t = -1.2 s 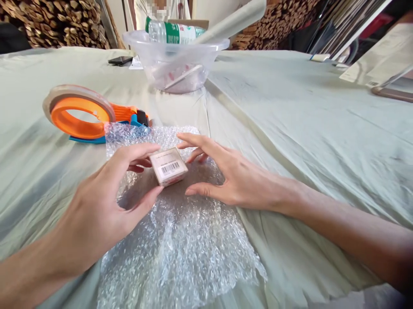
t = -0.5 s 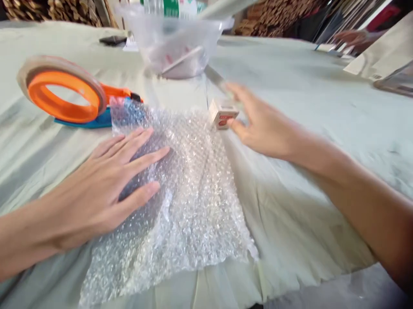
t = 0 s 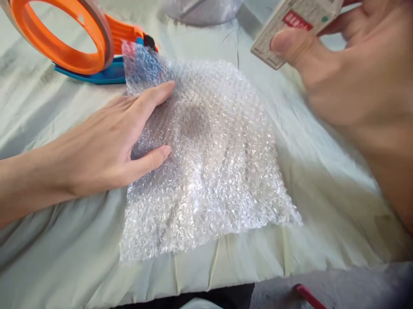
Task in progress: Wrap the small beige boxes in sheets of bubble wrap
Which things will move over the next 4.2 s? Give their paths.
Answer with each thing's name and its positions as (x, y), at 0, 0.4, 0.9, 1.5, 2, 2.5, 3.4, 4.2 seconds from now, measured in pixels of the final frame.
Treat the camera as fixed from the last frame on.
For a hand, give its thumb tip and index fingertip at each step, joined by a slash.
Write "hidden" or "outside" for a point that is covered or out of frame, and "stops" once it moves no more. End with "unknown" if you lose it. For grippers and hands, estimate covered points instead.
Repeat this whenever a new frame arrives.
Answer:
small beige box with barcode: (236, 91) (211, 105) (205, 109) (205, 109) (205, 109) (205, 103) hidden hidden
clear bubble wrap sheet: (201, 156) (204, 155) (204, 155) (206, 159) (214, 159) (210, 154) (213, 132) (200, 79)
left hand: (166, 138)/(171, 88) (168, 144)/(176, 89) (157, 111)/(142, 67) (167, 92)/(171, 50) (194, 75)/(211, 41) unknown

